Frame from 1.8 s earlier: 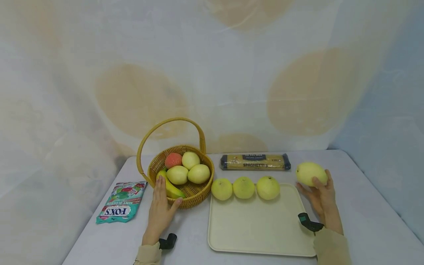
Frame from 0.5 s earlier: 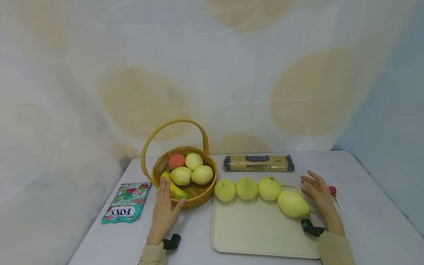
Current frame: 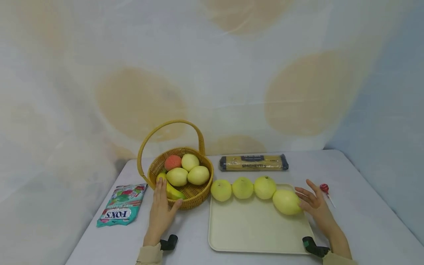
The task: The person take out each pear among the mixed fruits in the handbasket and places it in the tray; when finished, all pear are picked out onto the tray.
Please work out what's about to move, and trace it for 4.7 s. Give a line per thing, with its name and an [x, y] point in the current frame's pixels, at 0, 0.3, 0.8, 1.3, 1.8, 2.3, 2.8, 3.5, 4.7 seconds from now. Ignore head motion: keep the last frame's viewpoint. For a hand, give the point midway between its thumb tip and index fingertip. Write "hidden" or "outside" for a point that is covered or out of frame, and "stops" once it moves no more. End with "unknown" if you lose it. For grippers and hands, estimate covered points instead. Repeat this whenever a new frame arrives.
large yellow pear: [287, 202] [287, 204] [292, 196] [288, 189] stops
right hand: [303, 190] [293, 195] [300, 185] [290, 178] [276, 160] [239, 153] [206, 157] [196, 158] [191, 162]

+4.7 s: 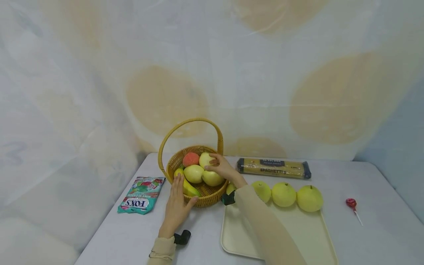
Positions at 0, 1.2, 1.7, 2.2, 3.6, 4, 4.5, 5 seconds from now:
yellow pear: [213, 177] [209, 181] [208, 180] [209, 170] [231, 167] [235, 178] [234, 202] [233, 211]
right hand: [208, 160] [204, 175] [203, 175] [206, 161] [234, 157] [238, 170] [233, 199] [229, 209]

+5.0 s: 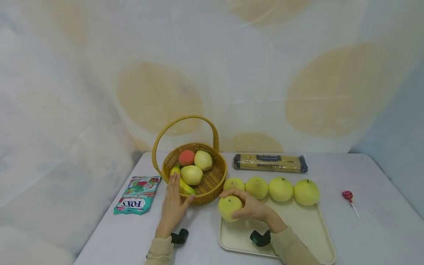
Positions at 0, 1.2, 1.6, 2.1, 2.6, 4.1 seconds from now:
right hand: [226, 207] [232, 190] [224, 171] [213, 166] [210, 165] [194, 158]

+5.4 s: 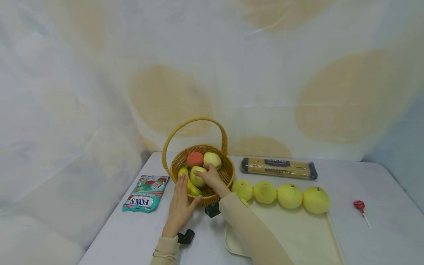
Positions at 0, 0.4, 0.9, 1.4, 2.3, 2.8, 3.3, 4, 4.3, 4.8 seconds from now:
yellow pear: [199, 177] [200, 177] [201, 178] [199, 172] [240, 157] [254, 167] [266, 180] [270, 200] [268, 208] [263, 214]
right hand: [201, 168] [201, 170] [199, 173] [200, 165] [244, 150] [256, 159] [267, 171] [269, 193] [266, 202] [265, 209]

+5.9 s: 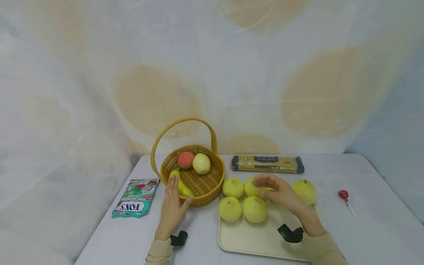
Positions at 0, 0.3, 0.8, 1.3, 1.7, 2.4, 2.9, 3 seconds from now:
right hand: [257, 185] [246, 174] [230, 162] [222, 159] [219, 157] [213, 152] [210, 151] [209, 152]

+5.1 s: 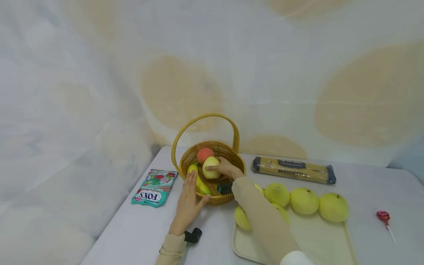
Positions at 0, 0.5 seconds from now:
right hand: [212, 163] [212, 154]

